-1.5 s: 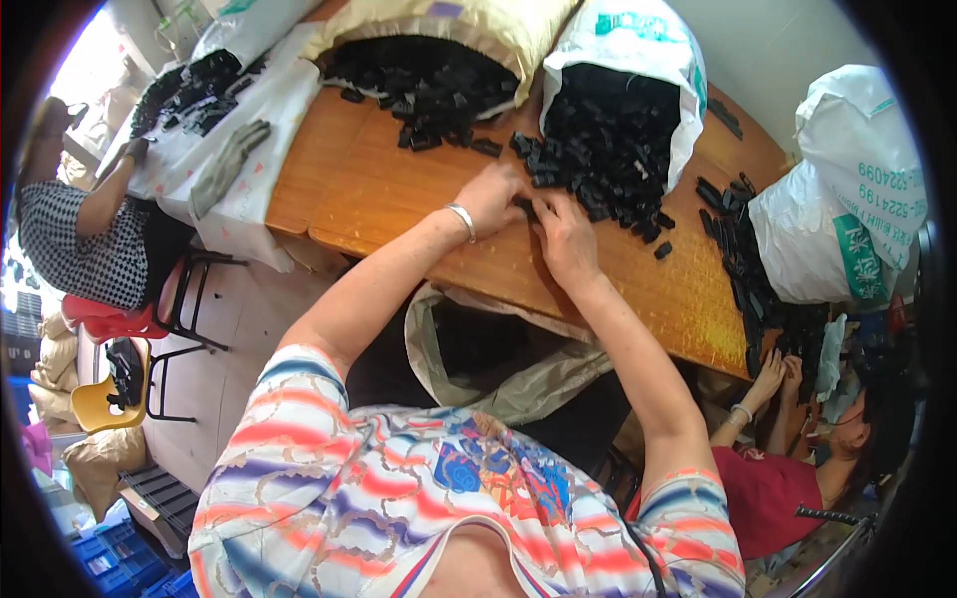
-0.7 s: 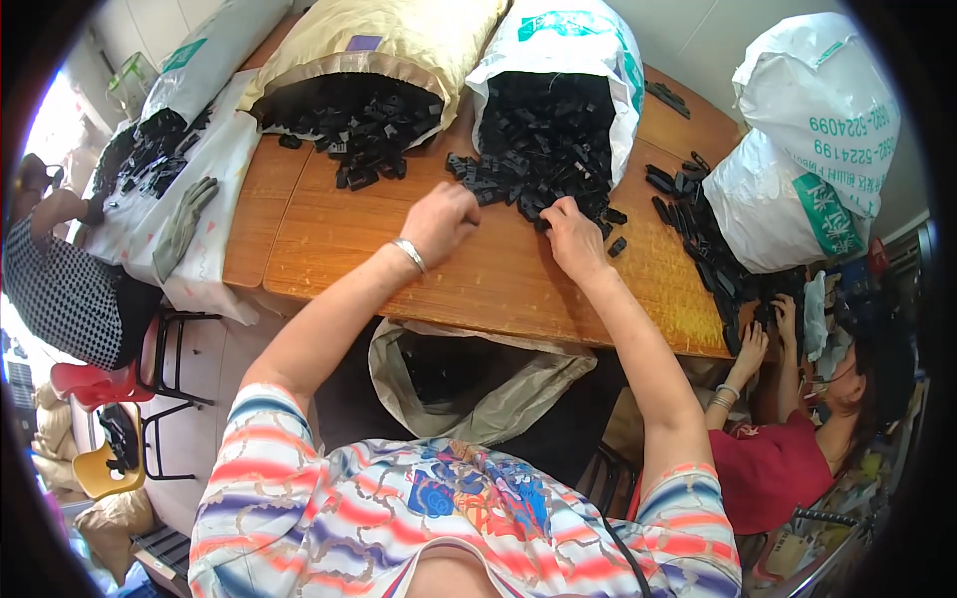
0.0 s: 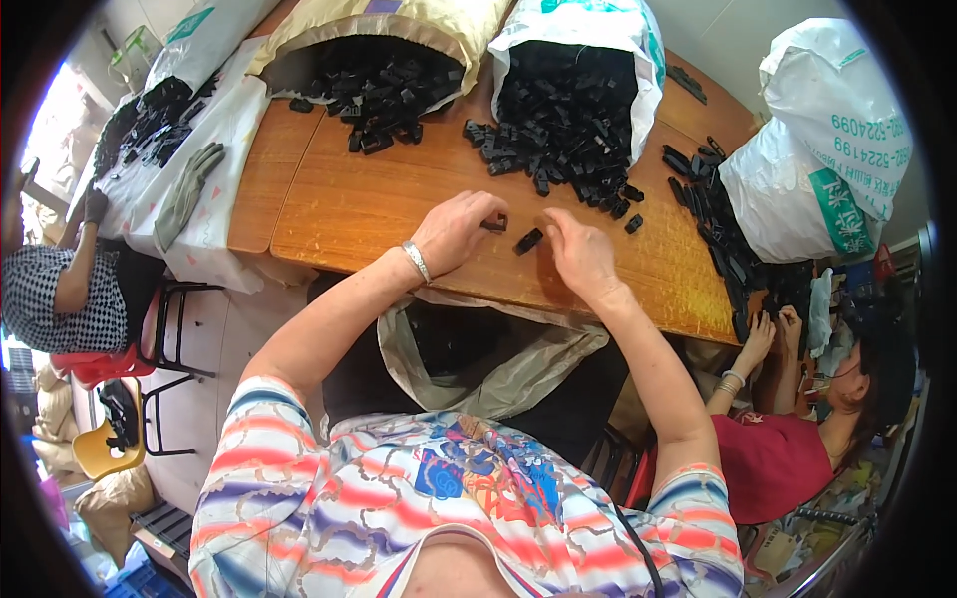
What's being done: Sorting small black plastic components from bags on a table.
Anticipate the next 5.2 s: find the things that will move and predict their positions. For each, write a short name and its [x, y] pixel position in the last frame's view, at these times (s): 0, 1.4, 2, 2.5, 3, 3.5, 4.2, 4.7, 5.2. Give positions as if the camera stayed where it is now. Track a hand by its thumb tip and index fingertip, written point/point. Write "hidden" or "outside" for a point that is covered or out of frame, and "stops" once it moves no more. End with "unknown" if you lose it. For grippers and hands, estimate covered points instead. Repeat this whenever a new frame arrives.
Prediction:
black plastic buckle frame: [493, 224] [492, 282] hidden hidden hidden hidden hidden hidden hidden
black plastic buckle insert: [528, 241] [502, 285] hidden hidden hidden hidden hidden hidden hidden
black plastic buckle frame: hidden hidden [468, 159] [464, 173] [462, 185] [464, 206] [463, 215] [481, 243] [489, 239]
black plastic buckle insert: hidden hidden hidden [500, 184] [512, 202] [486, 188] [504, 211] [512, 214] [527, 221]
left hand: [484, 230]/[501, 212] [464, 204]/[481, 197] [464, 164]/[469, 148] [456, 173]/[462, 159] [455, 188]/[459, 174] [464, 210]/[465, 194] [469, 222]/[465, 187] [463, 234]/[485, 223] [471, 244]/[475, 223]
right hand: [550, 230]/[548, 215] [504, 297]/[505, 275] [532, 189]/[528, 180] [510, 188]/[507, 177] [510, 207]/[511, 192] [484, 194]/[484, 168] [526, 197]/[519, 183] [512, 216]/[510, 201] [523, 230]/[525, 214]

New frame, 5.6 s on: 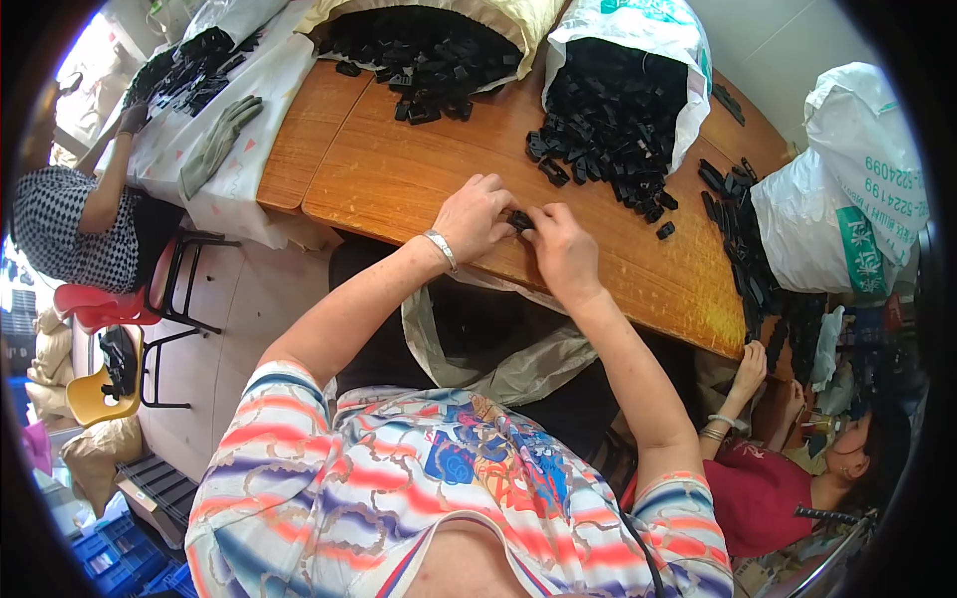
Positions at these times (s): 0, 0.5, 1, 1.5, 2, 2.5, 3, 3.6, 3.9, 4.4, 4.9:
black plastic buckle frame: [553, 172] [552, 174] [546, 196] [535, 204] [526, 200] [511, 288] hidden hidden hidden hidden hidden
black plastic buckle insert: hidden hidden [576, 173] [559, 190] [537, 202] [522, 290] hidden hidden hidden hidden hidden
black plastic buckle frame: hidden hidden hidden hidden hidden hidden [521, 189] [522, 200] [528, 195] [545, 210] [535, 203]
black plastic buckle insert: hidden hidden hidden hidden hidden hidden [536, 151] [549, 207] [552, 209] [576, 205] [553, 209]
left hand: [506, 227]/[512, 209] [526, 175]/[541, 162] [531, 195]/[535, 180] [518, 207]/[521, 188] [519, 206]/[519, 190] [518, 152]/[536, 140] [516, 192]/[514, 175] [506, 206]/[510, 178] [514, 203]/[530, 174] [532, 218]/[551, 195] [530, 212]/[533, 195]
right hand: [527, 235]/[530, 210] [521, 309]/[522, 286] [579, 176]/[576, 166] [557, 194]/[562, 184] [540, 212]/[541, 198] [518, 301]/[520, 281] [542, 157]/[534, 142] [553, 208]/[550, 198] [561, 218]/[560, 206] [568, 218]/[579, 208] [545, 214]/[550, 200]

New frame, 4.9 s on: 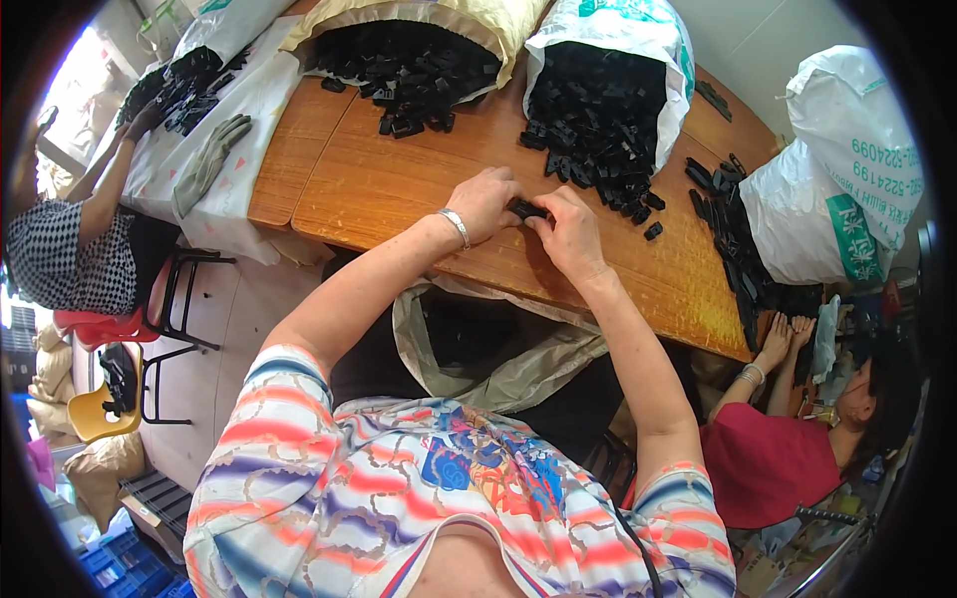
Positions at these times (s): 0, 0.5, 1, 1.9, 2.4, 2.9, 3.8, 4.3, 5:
black plastic buckle frame: hidden hidden hidden hidden [505, 181] [513, 193] [506, 207] [503, 207] hidden
black plastic buckle insert: hidden hidden hidden [564, 170] [555, 180] [565, 178] [527, 210] [512, 211] hidden
left hand: [516, 217]/[518, 199] [515, 214]/[518, 198] [412, 133]/[410, 103] [524, 183]/[519, 173] [500, 187]/[498, 171] [501, 197]/[501, 184] [503, 221]/[498, 201] [504, 218]/[502, 198] [519, 181]/[531, 172]
right hand: [531, 218]/[535, 204] [527, 224]/[528, 206] [478, 343]/[475, 321] [565, 173]/[566, 163] [565, 193]/[566, 182] [564, 188]/[573, 173] [523, 216]/[524, 197] [523, 226]/[517, 204] [580, 207]/[583, 196]

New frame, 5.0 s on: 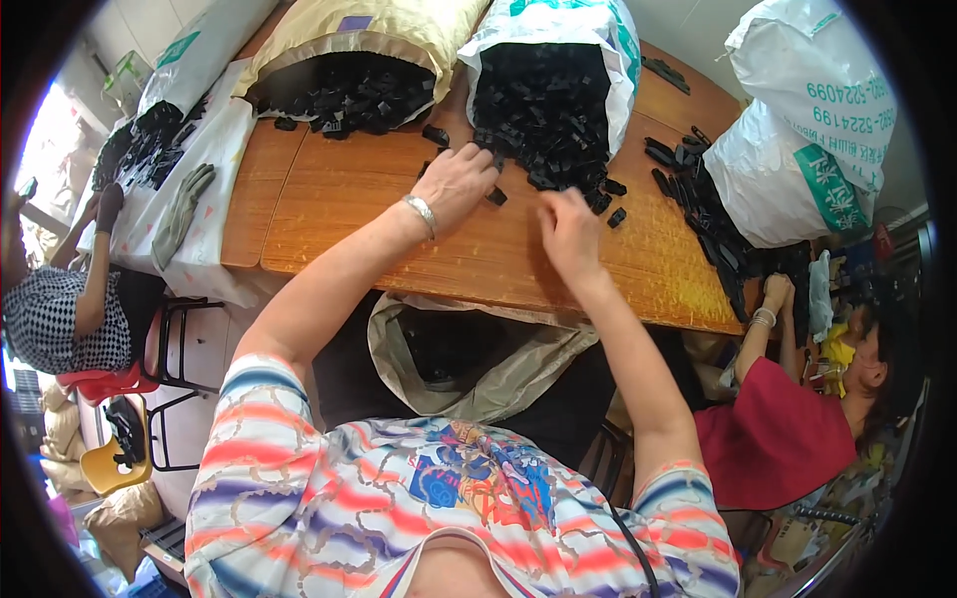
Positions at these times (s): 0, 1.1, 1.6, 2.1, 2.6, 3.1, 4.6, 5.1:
black plastic buckle frame: [495, 194] [483, 225] [474, 283] hidden hidden hidden hidden hidden
black plastic buckle insert: hidden [500, 229] [488, 289] hidden hidden hidden hidden hidden
black plastic buckle frame: hidden [470, 180] [470, 180] [472, 177] [474, 214] [468, 213] hidden hidden
black plastic buckle insert: hidden [497, 166] [497, 166] [497, 168] [514, 202] [486, 212] hidden hidden
black plastic buckle frame: [426, 174] [426, 174] [426, 174] [426, 174] [426, 174] [426, 174] [431, 172] [447, 186]
left hand: [476, 192]/[485, 181] [478, 233]/[477, 216] [455, 207]/[473, 194] [467, 189]/[463, 178] [464, 224]/[465, 202] [469, 224]/[468, 205] [438, 185]/[428, 161] [449, 189]/[448, 161]
right hand: [540, 208]/[541, 196] [504, 237]/[498, 218] [491, 299]/[487, 277] [495, 176]/[501, 164] [520, 208]/[518, 193] [490, 219]/[482, 202] [570, 274]/[567, 266] [565, 190]/[569, 175]

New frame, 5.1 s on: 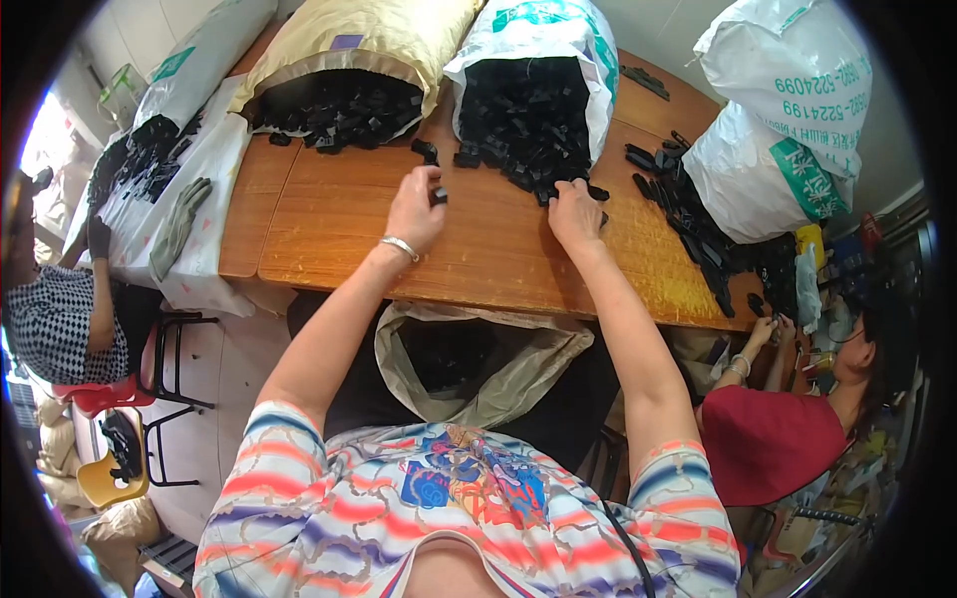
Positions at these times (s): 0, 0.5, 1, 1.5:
black plastic buckle frame: [438, 196] [481, 240] [487, 249] [483, 250]
black plastic buckle insert: hidden [531, 220] [525, 251] [504, 247]
left hand: [440, 199]/[438, 173] [467, 245]/[471, 227] [473, 253]/[477, 238] [473, 256]/[475, 240]
right hand: [551, 198]/[554, 183] [533, 226]/[530, 208] [530, 257]/[533, 238] [504, 255]/[504, 240]

